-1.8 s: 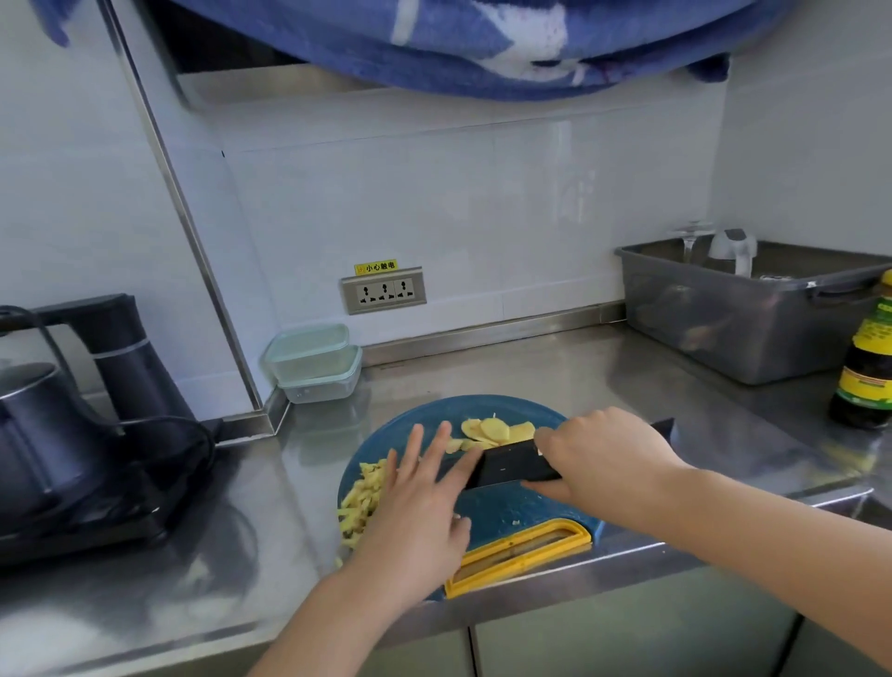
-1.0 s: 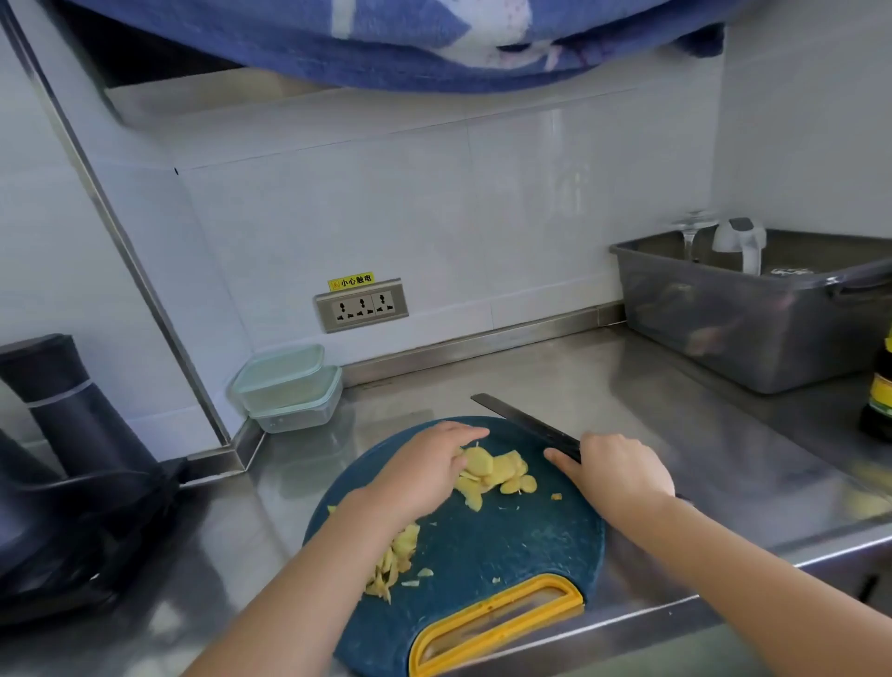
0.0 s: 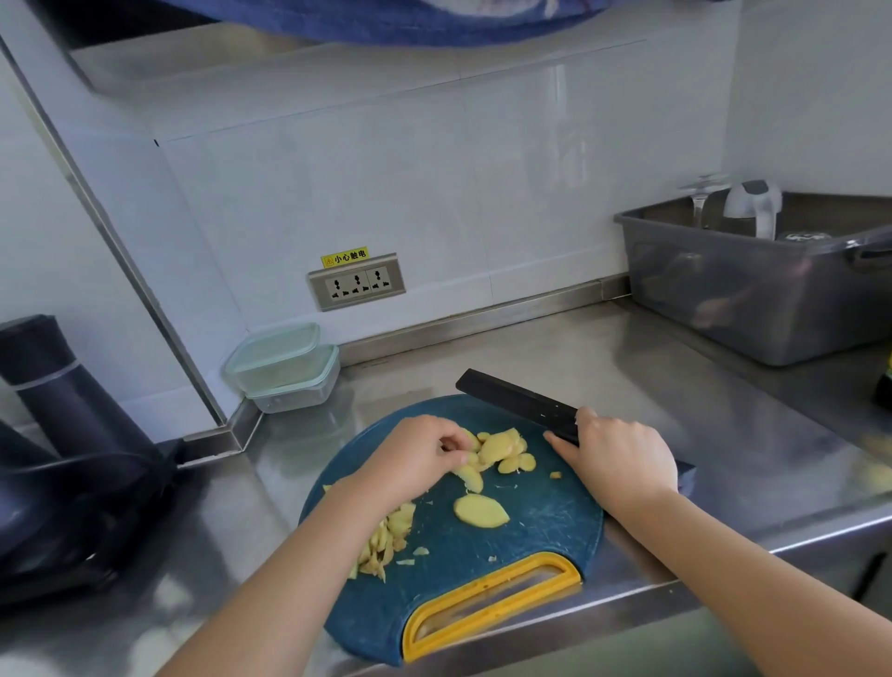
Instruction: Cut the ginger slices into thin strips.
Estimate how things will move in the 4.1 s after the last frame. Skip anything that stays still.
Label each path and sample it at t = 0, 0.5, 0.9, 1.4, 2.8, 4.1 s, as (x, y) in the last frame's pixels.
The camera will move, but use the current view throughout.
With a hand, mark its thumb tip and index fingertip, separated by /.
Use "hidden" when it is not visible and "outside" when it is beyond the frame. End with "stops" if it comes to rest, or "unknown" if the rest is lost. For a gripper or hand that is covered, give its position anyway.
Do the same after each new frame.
stack of ginger slices: (481, 511) (481, 511) (481, 511) (478, 517) (476, 531) (483, 521)
ginger slice: (461, 451) (458, 440) (474, 466) (477, 513) hidden hidden
left hand: (468, 450)/(477, 441) (463, 446)/(470, 424) (472, 450)/(490, 443) (498, 541)/(497, 498) (476, 462)/(467, 449) (488, 492)/(473, 492)

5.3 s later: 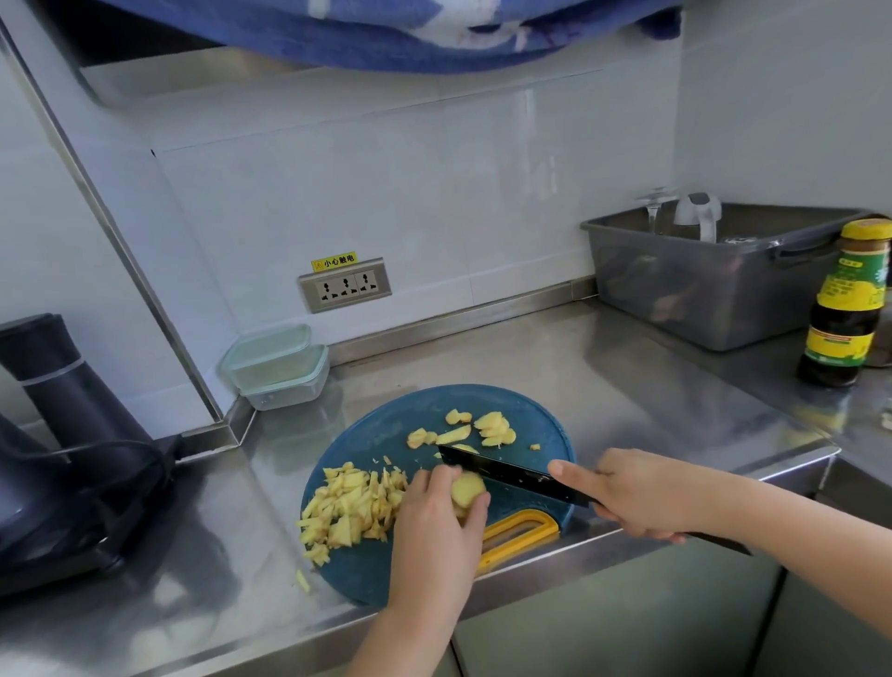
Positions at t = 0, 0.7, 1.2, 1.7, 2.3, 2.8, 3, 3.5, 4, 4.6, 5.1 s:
black kitchen knife: (557, 489) (553, 488) (546, 489) (544, 484) (530, 488) (529, 482) (529, 479) (530, 483) (523, 482) (509, 471) (510, 479)
left hand: (488, 485)/(467, 461) (487, 493)/(467, 464) (491, 511)/(471, 478) (487, 513)/(475, 502) (487, 512)/(474, 503) (469, 493)/(474, 502) (469, 493)/(475, 503) (470, 495)/(475, 500) (471, 499)/(476, 494) (475, 491)/(470, 484) (472, 495)/(469, 488)
right hand: (546, 463)/(617, 513) (533, 457)/(604, 506) (527, 459)/(586, 509) (528, 454)/(591, 507) (511, 461)/(560, 503) (516, 447)/(570, 502) (518, 446)/(569, 501) (519, 450)/(573, 507) (501, 452)/(564, 497) (497, 438)/(545, 494) (492, 445)/(546, 503)

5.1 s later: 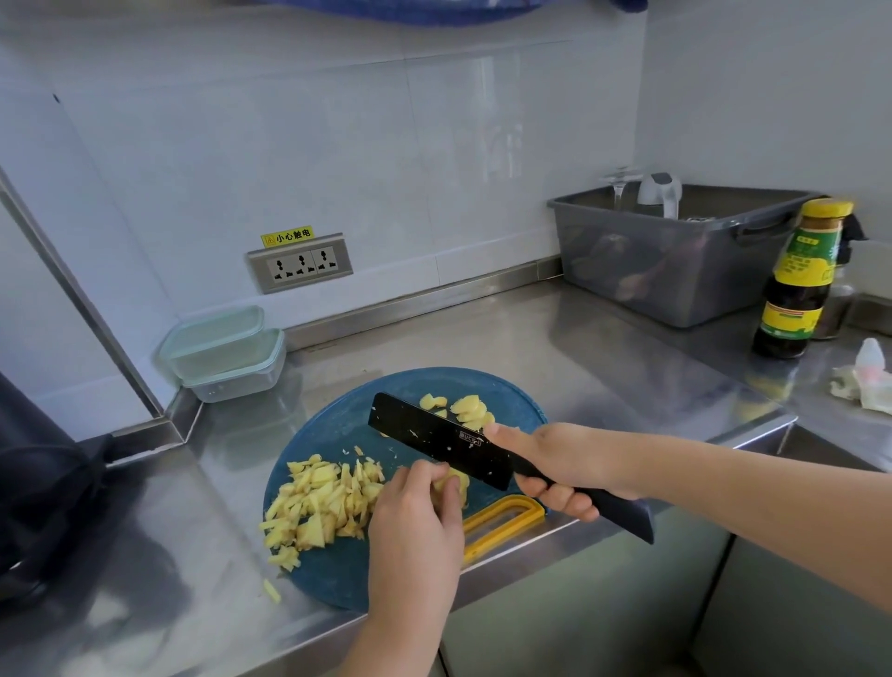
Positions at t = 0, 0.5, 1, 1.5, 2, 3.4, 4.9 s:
black kitchen knife: (499, 463) (487, 463) (475, 467) (491, 466) (493, 471) (476, 474) (491, 474)
right hand: (478, 429)/(538, 486) (459, 436)/(521, 482) (456, 431)/(511, 483) (469, 427)/(532, 484) (467, 435)/(535, 489) (444, 446)/(499, 489) (472, 439)/(534, 500)

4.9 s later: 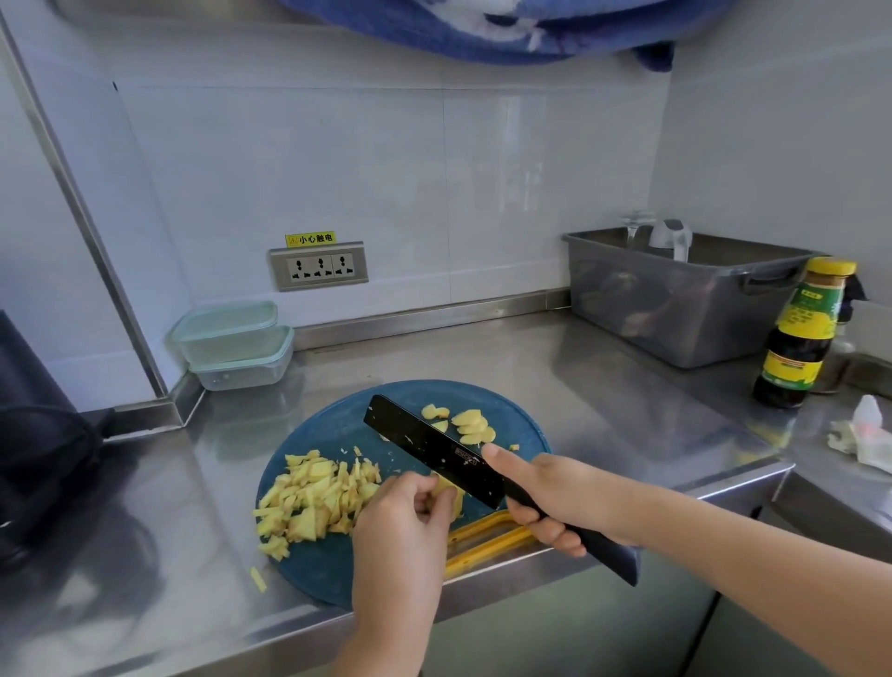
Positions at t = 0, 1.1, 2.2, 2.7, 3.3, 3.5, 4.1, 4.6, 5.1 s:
black kitchen knife: (491, 483) (482, 482) (454, 475) (476, 483) (481, 474) (481, 473) (481, 476) (476, 475) (468, 473)
left hand: (454, 490)/(445, 479) (460, 501)/(452, 490) (452, 490)/(446, 479) (466, 508)/(449, 484) (456, 512)/(444, 492) (454, 513)/(444, 491) (454, 523)/(448, 499) (450, 534)/(451, 512) (465, 538)/(461, 512)
right hand: (475, 447)/(531, 513) (451, 454)/(516, 510) (430, 443)/(481, 496) (456, 444)/(509, 499) (463, 434)/(508, 497) (460, 433)/(510, 495) (458, 437)/(514, 499) (445, 444)/(504, 494) (439, 443)/(499, 483)

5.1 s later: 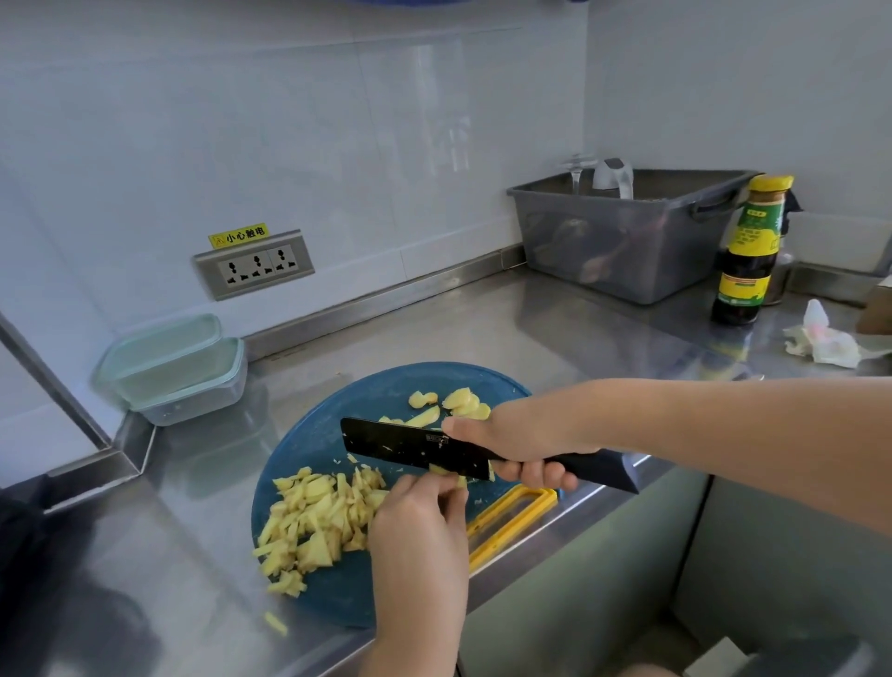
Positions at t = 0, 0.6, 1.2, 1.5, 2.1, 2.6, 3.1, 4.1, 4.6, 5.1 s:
black kitchen knife: (475, 456) (454, 458) (468, 461) (471, 456) (473, 459) (461, 461) (450, 465) (484, 453) (482, 462) (477, 456)
left hand: (481, 519)/(473, 495) (468, 481)/(454, 469) (472, 505)/(459, 489) (473, 511)/(463, 488) (480, 517)/(469, 491) (467, 489)/(463, 474) (463, 495)/(460, 484) (461, 490)/(452, 478) (461, 498)/(454, 490) (460, 508)/(456, 491)
right hand: (438, 431)/(510, 459) (420, 436)/(483, 466) (433, 436)/(507, 465) (437, 430)/(511, 459) (435, 437)/(510, 462) (426, 440)/(498, 467) (418, 440)/(491, 488) (451, 416)/(514, 468) (446, 426)/(513, 481) (433, 424)/(504, 461)

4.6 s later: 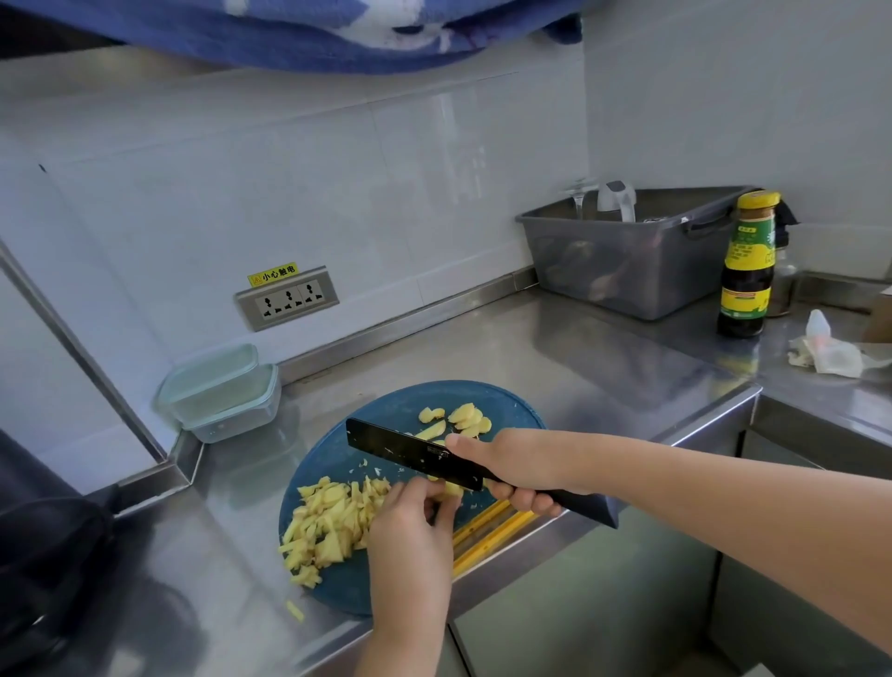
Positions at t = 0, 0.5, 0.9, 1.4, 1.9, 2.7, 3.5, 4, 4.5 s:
black kitchen knife: (472, 470) (469, 466) (462, 468) (451, 473) (476, 480) (440, 479) (470, 469) (475, 473) (479, 477)
left hand: (461, 506)/(453, 497) (461, 515)/(455, 499) (464, 514)/(458, 502) (455, 491)/(448, 484) (454, 495)/(448, 487) (445, 488)/(444, 485) (450, 493)/(443, 481) (448, 495)/(444, 483) (447, 498)/(446, 490)
right hand: (441, 439)/(501, 487) (432, 437)/(492, 470) (428, 442)/(484, 475) (420, 447)/(472, 482) (440, 456)/(499, 491) (409, 459)/(475, 516) (446, 434)/(507, 483) (453, 444)/(516, 490) (451, 447)/(517, 492)

